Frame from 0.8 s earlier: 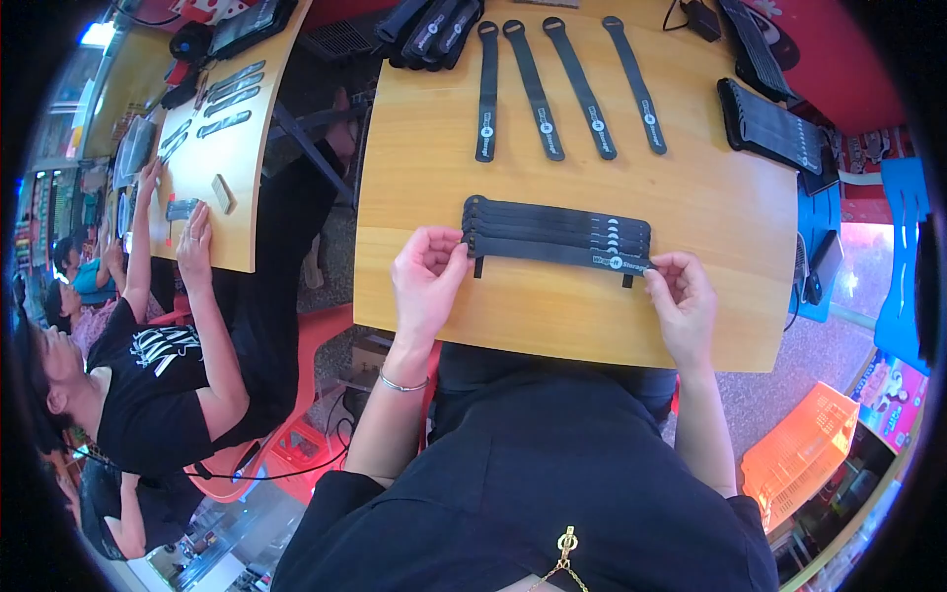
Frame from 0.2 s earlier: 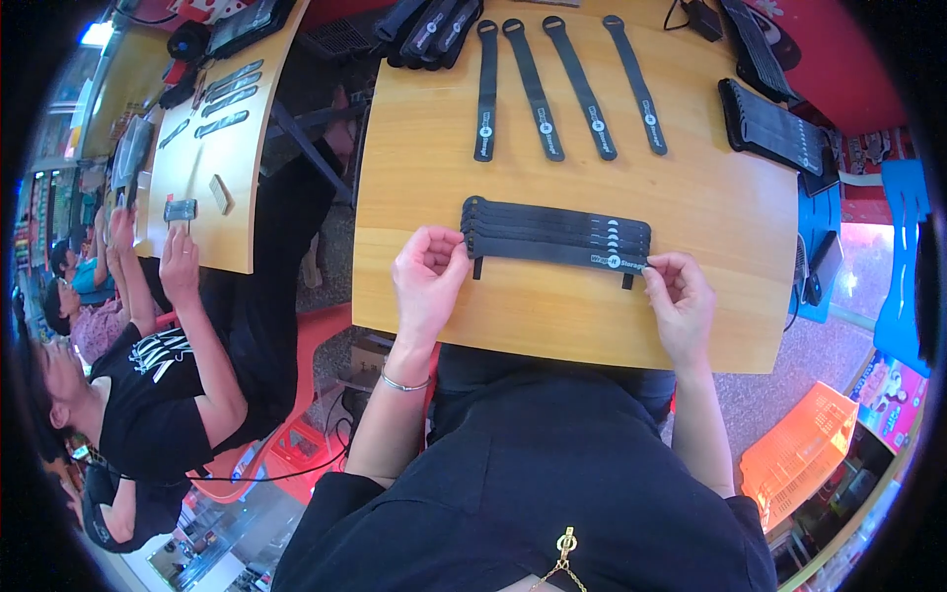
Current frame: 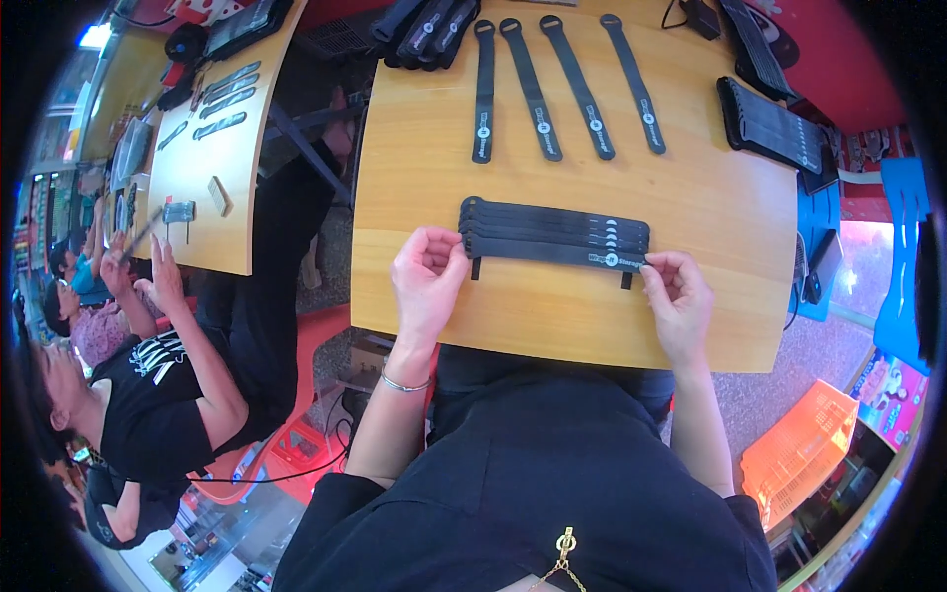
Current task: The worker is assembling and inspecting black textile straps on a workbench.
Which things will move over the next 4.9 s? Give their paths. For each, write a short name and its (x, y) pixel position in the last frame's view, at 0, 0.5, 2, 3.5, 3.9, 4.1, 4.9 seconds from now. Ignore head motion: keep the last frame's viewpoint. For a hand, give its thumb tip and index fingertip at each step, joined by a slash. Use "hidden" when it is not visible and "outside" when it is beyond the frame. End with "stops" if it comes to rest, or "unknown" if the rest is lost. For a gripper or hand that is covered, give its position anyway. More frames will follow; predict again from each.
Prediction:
left hand: (465, 244)/(462, 237) (465, 244)/(463, 236) (465, 245)/(462, 237) (464, 248)/(462, 235) (476, 243)/(460, 231) (537, 281)/(525, 242) (618, 282)/(622, 251)
right hand: (649, 265)/(654, 256) (648, 266)/(653, 256) (645, 265)/(653, 261) (644, 266)/(652, 262) (642, 275)/(651, 267) (629, 282)/(637, 268) (664, 280)/(675, 246)

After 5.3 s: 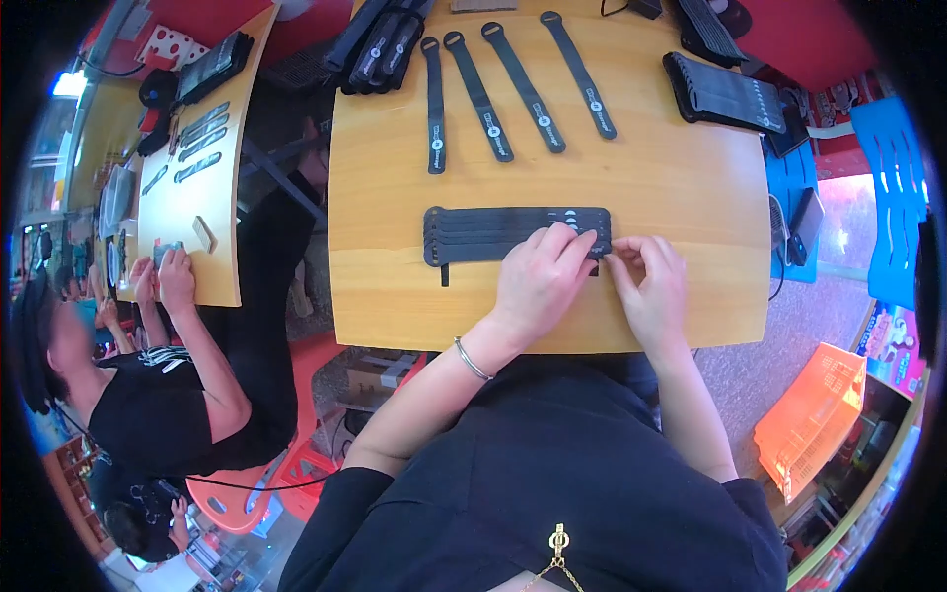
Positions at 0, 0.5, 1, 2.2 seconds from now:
left hand: (591, 263)/(597, 234) (592, 260)/(600, 234) (597, 252)/(597, 247) (394, 284)/(383, 284)
right hand: (616, 256)/(627, 246) (611, 253)/(623, 246) (616, 246)/(627, 240) (539, 296)/(551, 209)

